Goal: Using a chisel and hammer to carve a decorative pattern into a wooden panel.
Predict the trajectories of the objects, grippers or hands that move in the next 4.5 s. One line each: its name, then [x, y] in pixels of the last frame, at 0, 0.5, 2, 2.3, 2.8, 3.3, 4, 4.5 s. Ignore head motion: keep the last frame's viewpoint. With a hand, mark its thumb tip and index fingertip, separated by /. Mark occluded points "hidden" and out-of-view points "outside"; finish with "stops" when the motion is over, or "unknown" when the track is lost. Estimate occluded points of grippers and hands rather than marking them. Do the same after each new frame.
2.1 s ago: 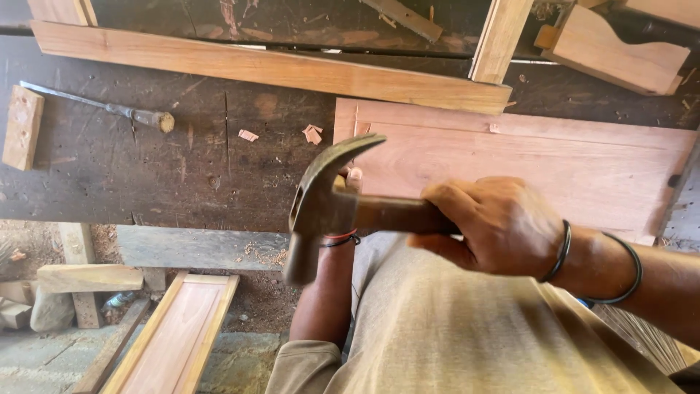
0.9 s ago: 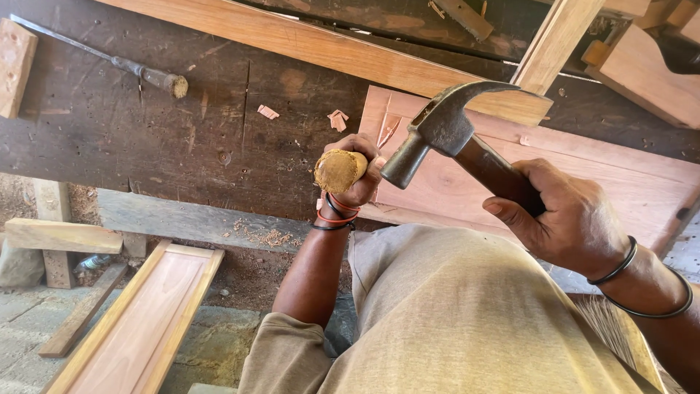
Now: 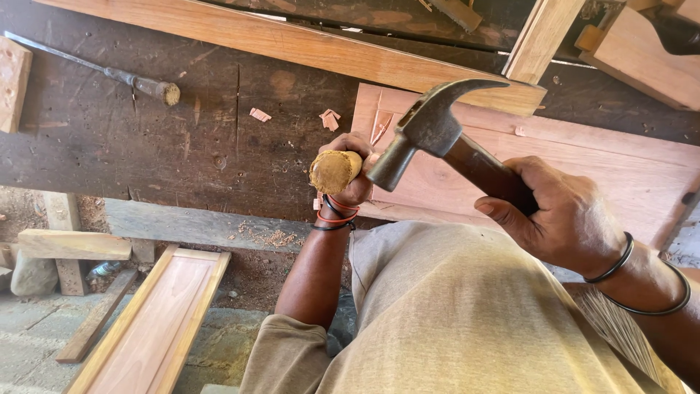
claw hammer: [459, 148] [388, 183] [398, 183] [507, 157] [484, 184] [475, 168] [403, 211] [408, 228]
wide chisel with light wooden handle: [345, 166] hidden hidden [305, 180] [332, 196] [340, 195] hidden hidden
left hand: [378, 156]/[369, 156] [375, 155]/[363, 152] [385, 165]/[374, 160] [342, 163]/[335, 166] [365, 177]/[358, 181] [373, 177]/[364, 181] [389, 196]/[379, 178] [390, 175]/[377, 165]
right hand: [480, 208]/[500, 176] [438, 227]/[460, 185] [445, 222]/[469, 194] [510, 206]/[532, 188] [497, 219]/[520, 207] [492, 214]/[514, 194] [457, 256]/[477, 214] [459, 264]/[479, 221]

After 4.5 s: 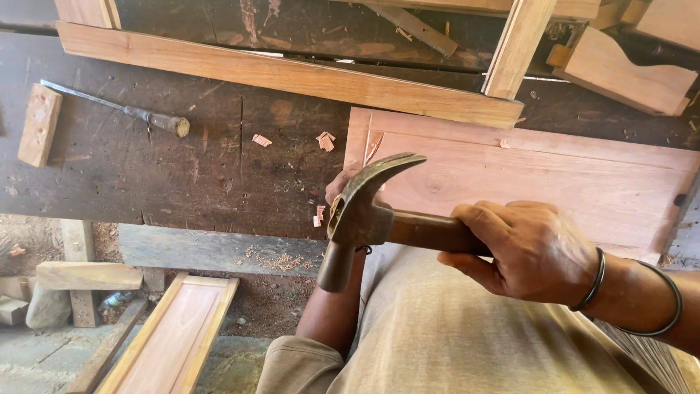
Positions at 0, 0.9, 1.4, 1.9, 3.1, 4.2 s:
claw hammer: [396, 227] [421, 186] [410, 196] [397, 221] [397, 228] [469, 177]
wide chisel with light wooden handle: hidden [336, 204] [337, 206] [345, 208] [324, 210] [323, 197]
left hand: [382, 184]/[370, 176] [367, 180]/[361, 181] [380, 175]/[369, 172] [365, 184]/[360, 185] [350, 193]/[353, 179] [356, 180]/[347, 183]
right hand: [445, 257]/[460, 217] [458, 236]/[475, 197] [453, 242]/[472, 201] [443, 252]/[458, 216] [443, 264]/[462, 222] [483, 226]/[500, 195]

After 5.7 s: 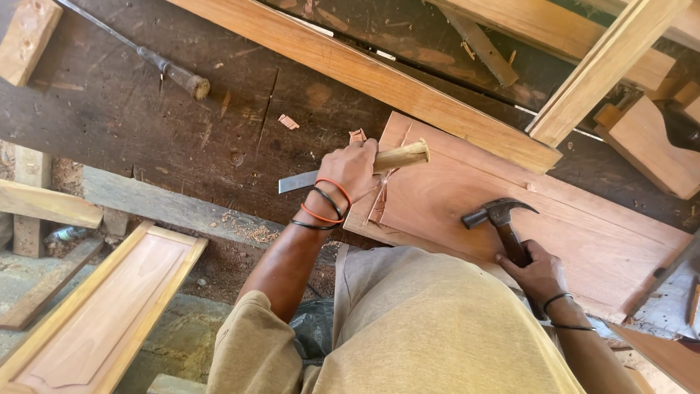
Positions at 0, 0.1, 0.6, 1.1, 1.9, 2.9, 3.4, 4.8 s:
claw hammer: [505, 230] [504, 230] [510, 233] [506, 235] [506, 220] [418, 250] [521, 218] [506, 230]
wide chisel with light wooden handle: [355, 167] [355, 168] [374, 147] [365, 203] [371, 200] [390, 207] [337, 188] [306, 104]
left hand: [383, 177]/[370, 155] [386, 179]/[370, 155] [396, 159]/[382, 152] [400, 199]/[386, 197] [405, 195]/[393, 194] [405, 202]/[424, 186] [369, 174]/[358, 174] [387, 181]/[385, 155]
right hand: [497, 258]/[515, 256] [496, 258]/[515, 256] [502, 261]/[520, 256] [498, 264]/[518, 259] [504, 253]/[522, 250] [462, 292]/[488, 249] [511, 258]/[534, 242] [500, 248]/[540, 229]

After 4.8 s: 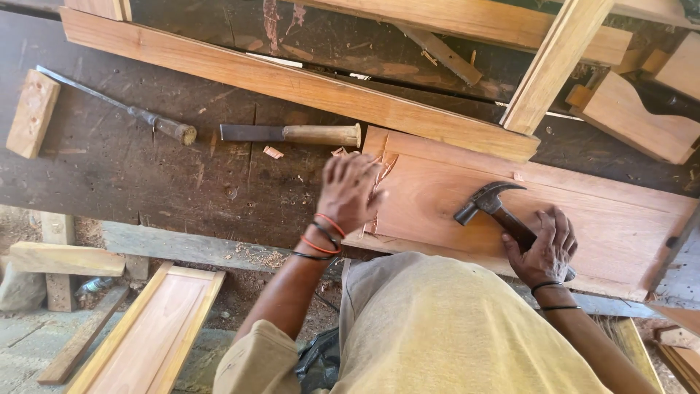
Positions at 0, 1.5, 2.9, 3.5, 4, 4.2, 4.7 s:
wide chisel with light wooden handle: [291, 134] [291, 134] [291, 136] [372, 159] [393, 152] [398, 152] [411, 159]
left hand: [380, 192]/[374, 167] [156, 145]/[142, 98] [318, 148]/[320, 124] [405, 163]/[396, 165] [419, 163]/[412, 164] [425, 163]/[415, 164] [434, 169]/[421, 170]
right hand: [505, 238]/[541, 213] [503, 235]/[538, 209] [502, 239]/[538, 214] [506, 243]/[528, 229] [506, 250]/[526, 237] [505, 251]/[525, 239] [507, 254]/[523, 245]

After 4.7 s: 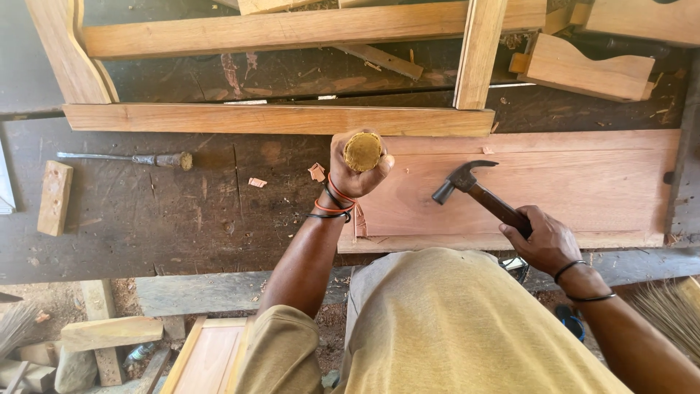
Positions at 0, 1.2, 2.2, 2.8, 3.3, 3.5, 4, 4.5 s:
claw hammer: [485, 197] [404, 167] [438, 161] [392, 167] [470, 153] [487, 154] [433, 193] [386, 278]
wide chisel with light wooden handle: [362, 152] hidden hidden hidden [320, 176] [316, 234] [329, 248] hidden
left hand: [389, 158]/[379, 162] [380, 160]/[381, 147] [381, 163]/[369, 139] [387, 162]/[378, 149] [353, 169]/[347, 166] [344, 227]/[338, 230] [357, 244]/[351, 247] [370, 240]/[366, 234]
right hand: [503, 227]/[518, 216] [445, 217]/[456, 186] [483, 236]/[528, 166] [461, 221]/[482, 170] [485, 217]/[498, 191] [499, 218]/[512, 193] [471, 260]/[478, 224] [452, 316]/[456, 271]

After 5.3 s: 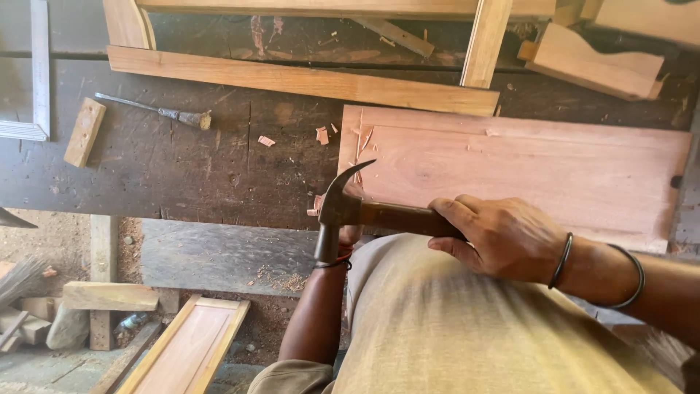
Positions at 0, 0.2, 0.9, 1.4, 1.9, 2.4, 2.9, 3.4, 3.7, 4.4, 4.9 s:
claw hammer: [372, 214] [373, 220] [475, 169] [479, 179] [478, 179] [479, 177] [473, 174] [474, 172] [471, 172] [477, 176] [484, 186]
wide chisel with light wooden handle: hidden hidden [303, 140] [254, 88] [237, 90] stops
narrow chisel with dark handle: [157, 111] [157, 111] [157, 111] [157, 111] [157, 111] [159, 106] [209, 97] [260, 132] [321, 181] [245, 104] [256, 102]
left hand: [366, 191]/[363, 180] [364, 209]/[359, 192] [325, 147]/[319, 135] [277, 114]/[277, 95] [213, 145]/[209, 112] [195, 128]/[197, 108] [188, 110]/[177, 77] [266, 120]/[274, 126] [354, 173]/[358, 152] [303, 110]/[294, 116] [308, 112]/[310, 124]
right hand: [436, 247]/[438, 208] [436, 252]/[438, 207] [493, 213]/[506, 192] [491, 214]/[503, 198] [488, 209]/[499, 198] [489, 208]/[501, 200] [485, 205]/[497, 196] [484, 203]/[496, 194] [483, 203]/[494, 194] [486, 206]/[500, 198] [493, 213]/[508, 205]

